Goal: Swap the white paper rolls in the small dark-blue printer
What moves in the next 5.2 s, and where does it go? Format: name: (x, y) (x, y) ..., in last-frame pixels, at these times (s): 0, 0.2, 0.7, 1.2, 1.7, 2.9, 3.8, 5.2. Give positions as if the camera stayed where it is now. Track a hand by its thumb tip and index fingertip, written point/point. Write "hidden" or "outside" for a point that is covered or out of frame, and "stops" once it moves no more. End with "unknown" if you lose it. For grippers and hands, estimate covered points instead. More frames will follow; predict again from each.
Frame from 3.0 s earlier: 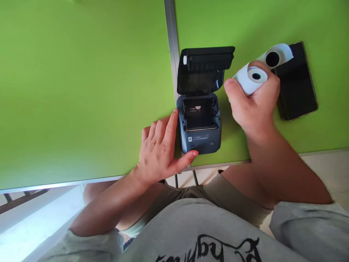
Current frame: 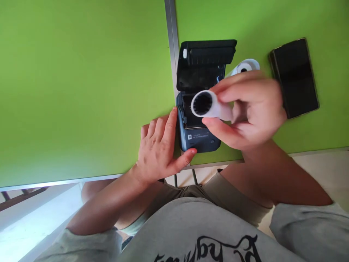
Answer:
white paper roll with wide black core: (213, 106) (210, 108) (202, 111) (202, 111) (213, 103) (201, 116) (203, 117) hidden
left hand: (198, 155)/(176, 110) (199, 155)/(176, 109) (198, 153)/(176, 109) (198, 153)/(177, 108) (200, 154)/(177, 107) (196, 151)/(194, 122) (194, 151)/(198, 134) (194, 150)/(196, 123)
right hand: (200, 118)/(204, 103) (205, 114)/(200, 109) (201, 117)/(204, 119) (205, 117)/(203, 117) (213, 107)/(217, 111) (212, 131)/(211, 130) unknown

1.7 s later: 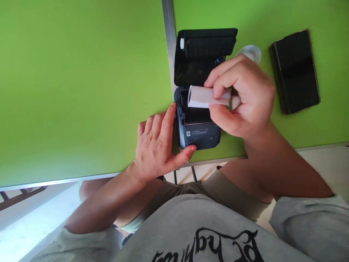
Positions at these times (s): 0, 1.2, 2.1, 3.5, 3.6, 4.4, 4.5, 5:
white paper roll with wide black core: (209, 98) (198, 112) (200, 113) hidden hidden hidden hidden hidden
left hand: (197, 151)/(174, 104) (193, 148)/(191, 118) (191, 148)/(195, 131) (192, 147)/(193, 120) (192, 147)/(193, 119) (192, 146)/(192, 119) (193, 146)/(193, 120) (199, 154)/(173, 103)
right hand: (210, 103)/(214, 107) (209, 127)/(208, 127) unknown

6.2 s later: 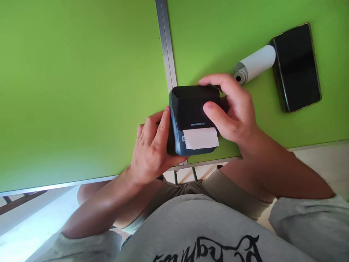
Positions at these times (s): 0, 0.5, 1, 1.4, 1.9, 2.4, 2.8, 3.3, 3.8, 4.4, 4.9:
white paper roll with narrow core: (255, 64) (255, 64) (255, 64) (255, 64) (255, 64) (255, 64) (255, 64) (255, 64) (255, 64) (255, 64) (249, 75)
white paper roll with wide black core: hidden hidden hidden hidden hidden (194, 114) (192, 115) (207, 108) (300, 7) (237, 52) (237, 52)
left hand: (190, 151)/(172, 105) (193, 148)/(167, 105) (193, 151)/(169, 108) (191, 148)/(173, 107) (193, 148)/(171, 110) stops
right hand: (202, 107)/(196, 88) (199, 106)/(193, 90) (194, 115)/(199, 88) (199, 106)/(201, 85) (193, 128)/(198, 91) unknown

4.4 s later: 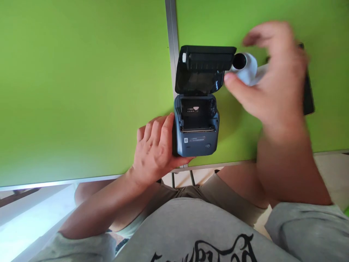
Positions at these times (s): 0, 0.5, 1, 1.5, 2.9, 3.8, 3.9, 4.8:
white paper roll with narrow core: (262, 73) (249, 86) (269, 93) (215, 117) (199, 115) (200, 121) (200, 121) hidden
left hand: (196, 155)/(173, 114) (197, 156)/(174, 113) (195, 154)/(175, 113) (198, 160)/(173, 113) (200, 161)/(177, 112) (191, 159)/(198, 140) (191, 158)/(198, 140) (193, 157)/(192, 123)
right hand: (229, 74)/(242, 39) (247, 96)/(239, 87) (245, 108)/(279, 69) (211, 129)/(223, 126) (205, 113)/(207, 122) (222, 110)/(224, 95) (217, 110)/(219, 88) (201, 113)/(228, 113)

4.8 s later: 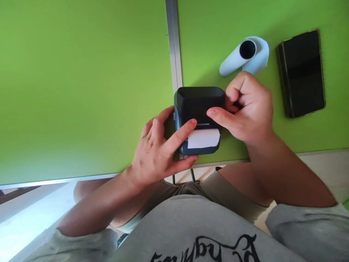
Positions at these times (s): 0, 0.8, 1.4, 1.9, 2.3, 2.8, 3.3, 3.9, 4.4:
left hand: (194, 156)/(193, 120) (194, 155)/(194, 121) (194, 155)/(194, 120) (200, 161)/(176, 105) (199, 157)/(176, 105) (200, 163)/(178, 105) (199, 161)/(178, 109) (199, 157)/(178, 107) (199, 155)/(178, 106)
right hand: (203, 110)/(232, 109) (205, 111)/(238, 119) (203, 111)/(238, 119) (200, 113)/(237, 120) (205, 111)/(236, 120) (208, 121)/(238, 120) (207, 126)/(238, 114) (205, 110)/(204, 107) (199, 114)/(198, 111)

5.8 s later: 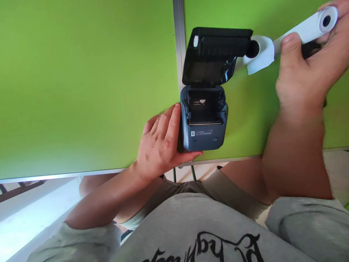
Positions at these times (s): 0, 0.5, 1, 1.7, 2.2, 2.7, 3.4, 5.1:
white paper roll with narrow core: (306, 31) (305, 39) stops
white paper roll with wide black core: (253, 52) (253, 52) (249, 60) (278, 65) (264, 62) (239, 78) (211, 97) (206, 115)
left hand: (205, 156)/(183, 103) (204, 155)/(181, 105) (205, 154)/(182, 105) (205, 155)/(183, 102) (206, 155)/(183, 103) (203, 152)/(183, 103) (203, 150)/(184, 103) (198, 150)/(200, 132)
right hand: (282, 45)/(302, 15) (254, 66)/outside (224, 73)/(238, 53) (286, 71)/(297, 31) (272, 64)/(263, 46) unknown

